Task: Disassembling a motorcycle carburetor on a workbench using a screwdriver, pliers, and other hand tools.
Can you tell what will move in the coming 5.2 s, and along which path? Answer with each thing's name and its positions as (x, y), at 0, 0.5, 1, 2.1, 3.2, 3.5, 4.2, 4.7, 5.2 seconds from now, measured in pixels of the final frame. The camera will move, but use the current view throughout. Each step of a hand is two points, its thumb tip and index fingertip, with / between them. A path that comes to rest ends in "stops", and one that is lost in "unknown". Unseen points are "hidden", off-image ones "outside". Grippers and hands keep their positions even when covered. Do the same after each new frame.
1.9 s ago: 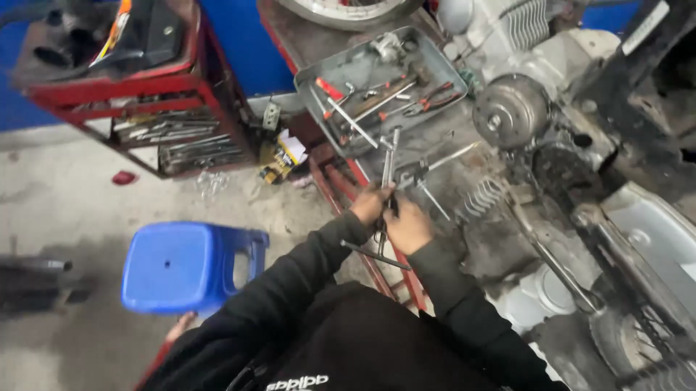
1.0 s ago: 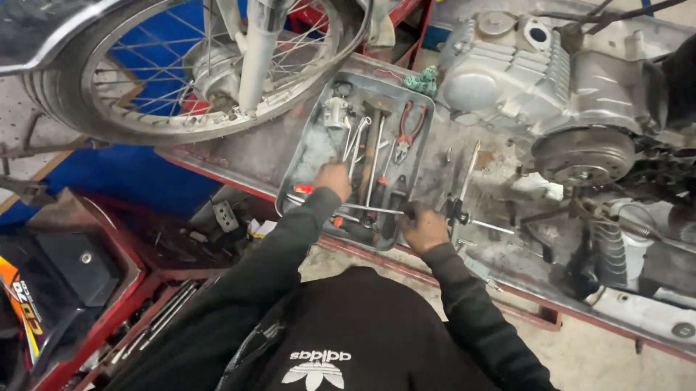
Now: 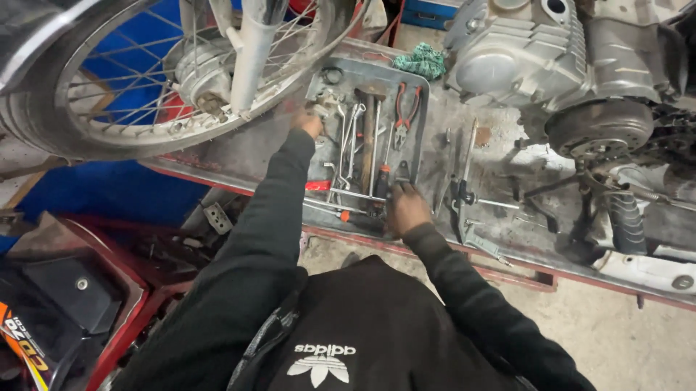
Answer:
metal carburetor body: (325, 109) (294, 130) (280, 137) (301, 132) (360, 104) (398, 120) (431, 131) (453, 127) (464, 120)
long screwdriver with orange and black handle: (344, 215) (344, 215) (344, 215) (350, 213) (439, 206) (467, 216) (492, 233) (492, 223) (485, 201)
wooden-handled hammer: (369, 133) (363, 131) (364, 127) (374, 157) stops
left hand: (317, 126)/(299, 107) (309, 148)/(285, 133) (294, 165)/(276, 140) (316, 142)/(276, 110) (365, 119)/(348, 101) (401, 136)/(385, 116) (441, 152)/(422, 120) (467, 150)/(443, 125) (487, 136)/(460, 99)
right hand: (390, 201)/(393, 189) (354, 193)/(354, 191) (358, 195)/(366, 176) (371, 226)/(371, 208) (455, 245)/(462, 228) (485, 256)/(489, 238) (527, 264)/(505, 253) (505, 251)/(500, 235) (480, 220)/(510, 214)

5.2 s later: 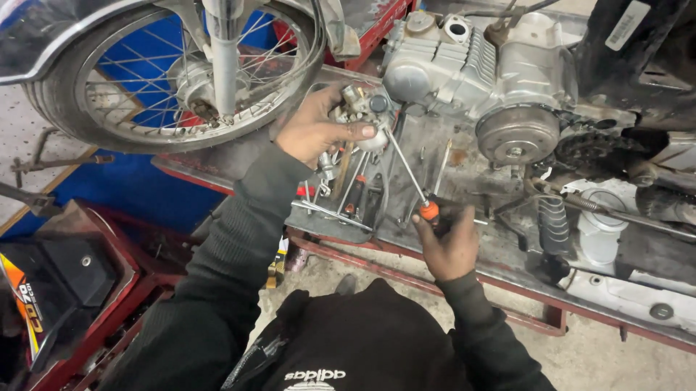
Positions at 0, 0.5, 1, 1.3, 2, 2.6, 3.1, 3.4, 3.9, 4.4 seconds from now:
metal carburetor body: (364, 113) (353, 108) (341, 99) (333, 97) (317, 92) (320, 97) (319, 99) (318, 99) (337, 138) (338, 136)
long screwdriver with orange and black handle: (424, 202) (414, 189) (386, 165) (374, 158) (363, 148) (362, 153) (361, 153) (362, 155) (381, 168) (374, 170)
left hand: (382, 126)/(369, 100) (354, 125)/(340, 94) (355, 122)/(336, 90) (346, 119)/(326, 87) (336, 114)/(313, 85) (333, 120)/(309, 88) (330, 122)/(308, 92) (331, 121)/(310, 89) (338, 166)/(346, 115) (344, 133)/(327, 111)
right hand: (417, 219)/(444, 214) (402, 201)/(432, 187) (377, 166)/(393, 163) (368, 162)/(370, 158) (354, 150)/(373, 151) (355, 156)/(365, 143) (360, 161)/(365, 157) (357, 169)/(368, 161) (360, 159)/(360, 159) (341, 166)/(358, 146)

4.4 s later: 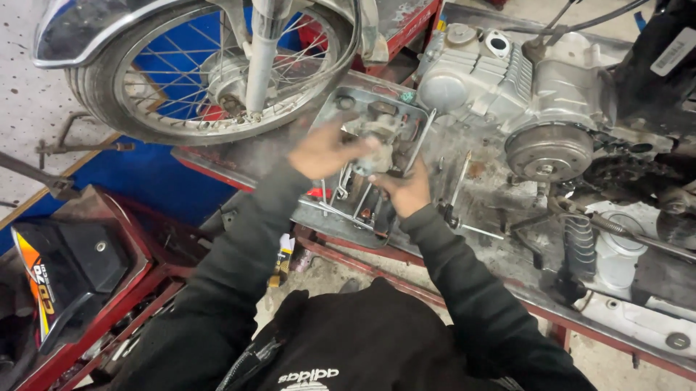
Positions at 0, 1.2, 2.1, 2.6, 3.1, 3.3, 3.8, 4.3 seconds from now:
metal carburetor body: (373, 141) (359, 114) (371, 112) (371, 115) (363, 111) stops
long screwdriver with orange and black handle: (406, 177) (416, 205) (423, 211) (424, 195) (410, 189) (401, 176) (386, 172) (384, 167)
left hand: (382, 139)/(363, 115) (373, 132)/(367, 90) (377, 127)/(376, 81) (383, 137)/(375, 90) (376, 134)/(370, 90) (376, 133)/(372, 89) (379, 135)/(372, 92) (379, 138)/(367, 93)
right hand: (373, 171)/(391, 152) (409, 230)/(418, 204) (439, 215)/(403, 239) (411, 207)/(434, 197) (396, 201)/(421, 185) (406, 177)/(397, 172) (381, 174)/(390, 167) (373, 168)/(390, 156)

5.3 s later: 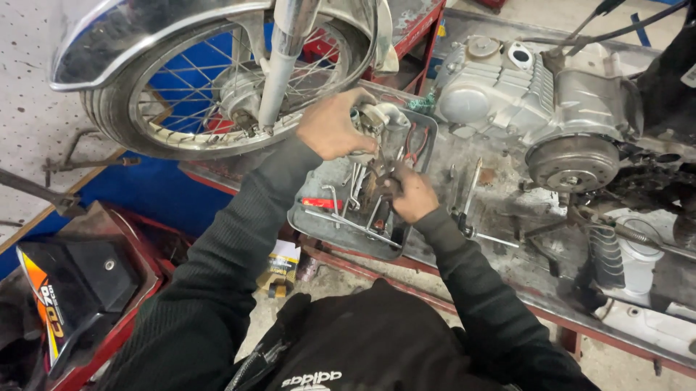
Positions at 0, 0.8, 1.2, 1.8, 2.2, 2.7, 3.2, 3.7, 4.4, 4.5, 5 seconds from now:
metal carburetor body: (371, 119) (365, 117) (364, 121) (362, 123) (370, 133) (362, 118) (350, 116) (343, 171) (340, 176) (339, 173) (344, 178)
round carburetor float bowl: hidden hidden hidden hidden (364, 163) (361, 162) (368, 162) (399, 164) (408, 179) (415, 181) (537, 228)
long screwdriver with orange and black handle: (389, 179) (387, 174) (385, 173) (390, 156) stops
left hand: (386, 149)/(376, 104) (377, 142)/(365, 101) (375, 149)/(363, 105) (373, 152)/(360, 112) (377, 152)/(370, 116) (373, 139)/(365, 99) (356, 111)/(346, 91) (337, 151)/(344, 159) (342, 175)/(334, 175) (358, 181)/(352, 186) (464, 233)/(468, 229)
right hand: (381, 180)/(389, 176) (375, 177)/(387, 166) (375, 181)/(391, 168) (370, 182)/(382, 162) (344, 172)/(371, 153) (352, 178)/(375, 153) (362, 179)/(385, 152) (385, 180)/(412, 159) (392, 194)/(419, 171) (400, 197)/(429, 175) (511, 242)/(557, 220)

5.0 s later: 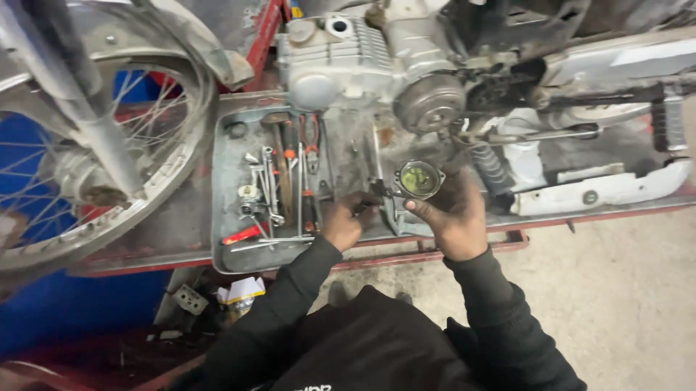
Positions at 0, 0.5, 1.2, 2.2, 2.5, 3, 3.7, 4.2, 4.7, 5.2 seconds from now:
round carburetor float bowl: (419, 179) (563, 185) (602, 175) (561, 98) (582, 127) (525, 81) (556, 78) (571, 117) (593, 85) (556, 148)
left hand: (376, 205)/(378, 198) (448, 219)/(445, 215) (403, 235)/(406, 226) (403, 235)/(395, 220) (422, 228)/(410, 216) (427, 231)/(419, 217) (425, 233)/(415, 222) (425, 237)/(416, 224) (427, 242)/(417, 229) (441, 228)/(433, 217)
right hand: (404, 202)/(431, 164) (537, 208)/(565, 170) (578, 197)/(602, 160) (539, 113)/(569, 83) (561, 144)/(586, 111) (507, 98)/(536, 60) (519, 91)/(544, 78) (553, 136)/(587, 103) (560, 85)/(621, 69) (545, 165)/(558, 131)

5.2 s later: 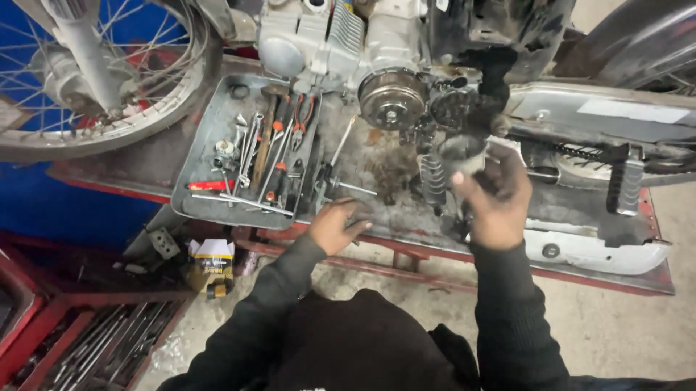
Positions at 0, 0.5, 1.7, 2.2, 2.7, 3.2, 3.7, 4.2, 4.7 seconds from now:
metal carburetor body: (225, 153) (225, 153) (225, 153) (217, 152) (205, 163) (211, 170) (196, 181) (197, 180) (190, 169)
round carburetor float bowl: (464, 155) (320, 190) (194, 152) stops
red-handled pliers: (300, 122) (300, 122) (300, 122) (300, 122) (300, 122) (300, 122) (300, 122) (290, 120) (305, 170)
left hand: (373, 221)/(371, 210) (333, 203)/(332, 166) (217, 166)/(207, 157) (214, 161)/(205, 152) (180, 152)/(186, 136) (191, 147)/(220, 158) (176, 159)/(190, 172) (180, 167)/(192, 174) (170, 147)/(180, 155)
right hand: (451, 170)/(479, 144) (333, 207)/(345, 184) (245, 159)/(248, 151) (255, 183)/(261, 170) (201, 185)/(215, 156) (191, 190)/(212, 175) (285, 142)/(295, 137) (277, 139)/(285, 138) (301, 133)/(300, 142)

